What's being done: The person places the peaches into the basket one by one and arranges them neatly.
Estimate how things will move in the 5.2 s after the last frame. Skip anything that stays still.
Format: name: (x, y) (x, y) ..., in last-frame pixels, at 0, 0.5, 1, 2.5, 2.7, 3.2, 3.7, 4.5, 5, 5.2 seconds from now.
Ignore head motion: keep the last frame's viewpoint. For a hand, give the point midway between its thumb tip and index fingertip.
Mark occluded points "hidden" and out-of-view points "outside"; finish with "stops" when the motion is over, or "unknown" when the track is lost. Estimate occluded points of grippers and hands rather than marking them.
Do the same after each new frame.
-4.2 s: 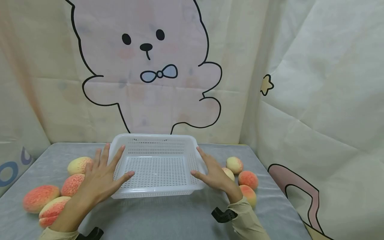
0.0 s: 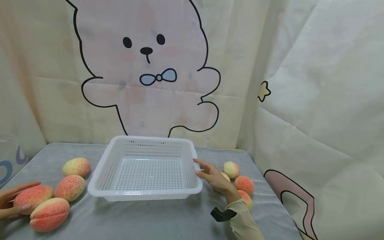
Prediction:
red-orange peach: hidden hidden (44, 173) (103, 154) (109, 154) (119, 148) (127, 146) (134, 154) (130, 156) (129, 158)

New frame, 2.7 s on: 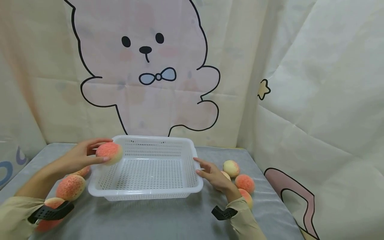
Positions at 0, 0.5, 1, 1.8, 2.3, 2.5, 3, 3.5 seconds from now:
red-orange peach: (109, 153) (119, 148) (128, 146) (134, 154) (130, 156) (130, 158) stops
left hand: (111, 150) (122, 145) (131, 143) (136, 152) (132, 156) (131, 157) (132, 149) (119, 136)

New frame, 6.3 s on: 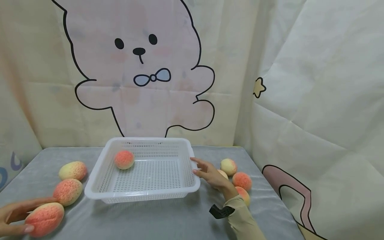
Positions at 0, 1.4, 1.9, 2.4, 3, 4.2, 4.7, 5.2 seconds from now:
creased red and yellow peach: hidden hidden hidden hidden (63, 175) (101, 159) (116, 157) (122, 162)

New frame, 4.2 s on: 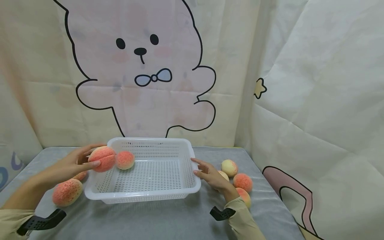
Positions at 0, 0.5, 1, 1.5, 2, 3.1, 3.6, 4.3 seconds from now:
creased red and yellow peach: (102, 159) (117, 157) (123, 162) (124, 167) (125, 171) (122, 176) stops
left hand: (104, 155) (120, 154) (127, 160) (129, 165) (126, 170) (126, 173) (118, 162) (84, 156)

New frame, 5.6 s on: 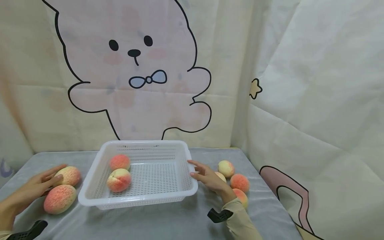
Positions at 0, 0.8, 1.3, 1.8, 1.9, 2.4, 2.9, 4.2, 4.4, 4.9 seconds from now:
pale yellow peach with pink blush: (68, 177) (65, 177) (56, 171) (56, 161) (57, 161) (63, 158) (68, 156) (106, 158) (111, 161) (119, 168)
left hand: (64, 169) (64, 172) (57, 164) (58, 155) (59, 155) (64, 152) (69, 151) (109, 155) (115, 158) (124, 165)

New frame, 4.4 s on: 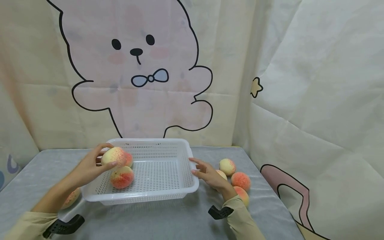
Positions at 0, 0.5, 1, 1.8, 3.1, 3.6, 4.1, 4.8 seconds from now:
pale yellow peach with pink blush: (114, 158) (123, 165) (130, 172) (134, 181) (137, 185) stops
left hand: (118, 156) (127, 162) (134, 169) (141, 180) (141, 185) (140, 181) (125, 169) (74, 175)

